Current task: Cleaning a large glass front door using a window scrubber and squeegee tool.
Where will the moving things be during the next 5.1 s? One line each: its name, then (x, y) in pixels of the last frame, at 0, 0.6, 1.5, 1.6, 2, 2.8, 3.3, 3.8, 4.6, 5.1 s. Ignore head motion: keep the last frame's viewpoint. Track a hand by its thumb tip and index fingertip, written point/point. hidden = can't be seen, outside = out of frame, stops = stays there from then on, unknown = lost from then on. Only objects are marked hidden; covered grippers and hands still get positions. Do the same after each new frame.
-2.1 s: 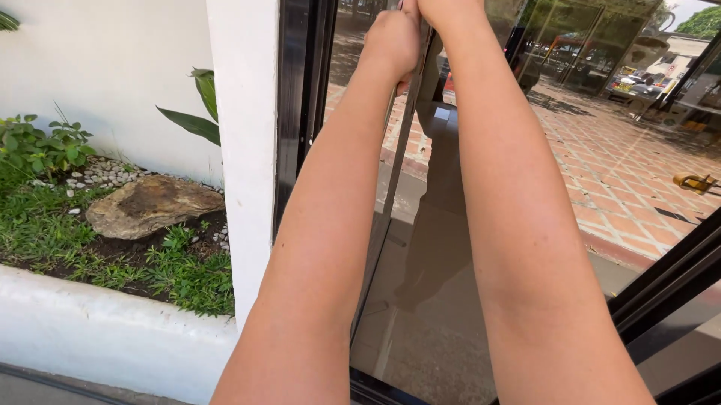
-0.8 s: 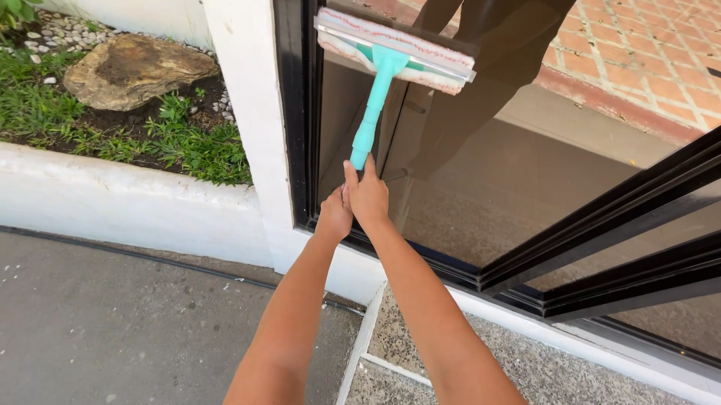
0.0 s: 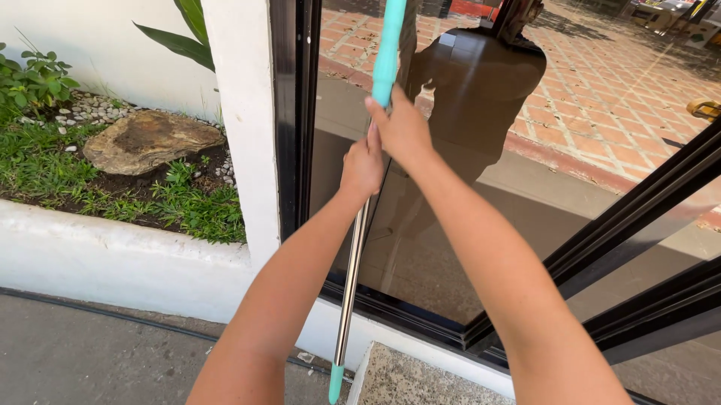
teal window squeegee with scrubber pad and metal pole: (384, 79) (364, 85) (313, 248) (310, 250) (317, 205) (314, 196) (316, 261) (309, 272) (309, 266) (310, 300)
left hand: (374, 123)/(385, 156) (351, 131)/(361, 158) (297, 280)/(307, 292) (294, 280)/(302, 291) (301, 241)/(309, 258) (303, 228)/(309, 228) (303, 287)/(306, 288) (295, 297)/(301, 305) (295, 292)/(302, 306) (297, 320)/(300, 338)
right hand: (364, 101)/(390, 87) (349, 106)/(373, 88) (294, 261)/(320, 261) (291, 262)/(315, 263) (294, 221)/(321, 223) (295, 206)/(300, 217) (298, 266)/(308, 273) (293, 279)/(304, 285) (288, 274)/(311, 277) (294, 306)/(306, 312)

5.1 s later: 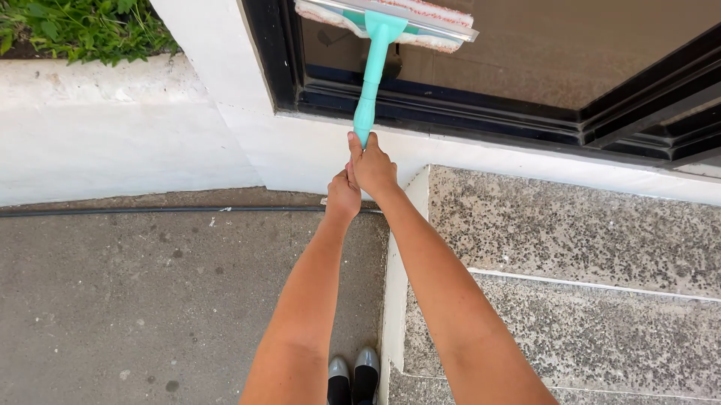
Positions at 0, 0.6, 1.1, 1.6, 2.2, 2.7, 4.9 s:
teal window squeegee with scrubber pad and metal pole: (364, 120) (366, 157) (377, 138) (363, 161) outside hidden hidden
left hand: (349, 159)/(359, 183) (353, 195)/(363, 215) (364, 176)/(376, 198) (353, 194)/(364, 222) (383, 65)/(393, 119) unknown
right hand: (347, 133)/(361, 142) (354, 166)/(364, 180) (365, 148)/(374, 165) (350, 171)/(362, 185) outside/(398, 34) unknown

